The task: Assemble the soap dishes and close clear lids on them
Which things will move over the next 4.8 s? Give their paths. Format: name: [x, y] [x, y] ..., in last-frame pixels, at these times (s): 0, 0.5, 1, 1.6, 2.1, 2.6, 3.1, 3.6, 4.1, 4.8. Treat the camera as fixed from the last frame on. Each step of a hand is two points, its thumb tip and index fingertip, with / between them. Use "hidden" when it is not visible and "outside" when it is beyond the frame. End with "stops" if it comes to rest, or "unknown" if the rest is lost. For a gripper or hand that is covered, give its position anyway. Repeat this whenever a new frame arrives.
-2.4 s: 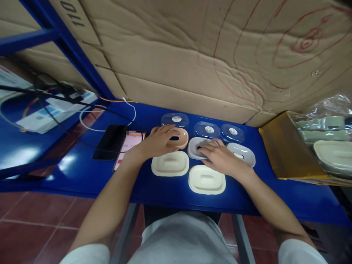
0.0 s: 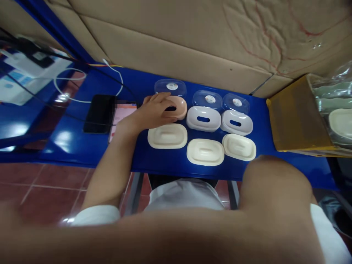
peach slotted soap dish insert: [171, 109] [171, 109] [169, 108] [167, 107] [168, 127] [172, 126] [167, 132] [169, 134] [169, 132] [166, 132]
clear oval lid with sticker: [171, 88] [171, 88] [171, 88] [171, 88] [171, 88] [171, 88] [171, 88] [171, 88] [167, 88] [170, 128]

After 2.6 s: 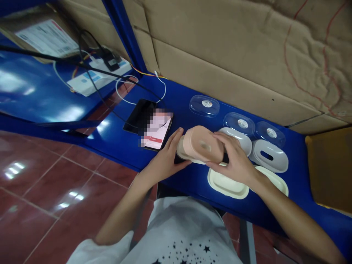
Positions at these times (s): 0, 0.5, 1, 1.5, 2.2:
peach slotted soap dish insert: [203, 144] [196, 149] stops
clear oval lid with sticker: [205, 105] [205, 105] [205, 105] [203, 105] [200, 145]
left hand: [190, 161]/[183, 130] [190, 162]/[184, 131] [190, 162]/[190, 135] [188, 159]/[190, 135] [190, 160]/[186, 132]
right hand: [206, 163]/[210, 136] [199, 163]/[197, 138] [199, 164]/[195, 142] [204, 118]/[205, 99] [203, 163]/[205, 133]

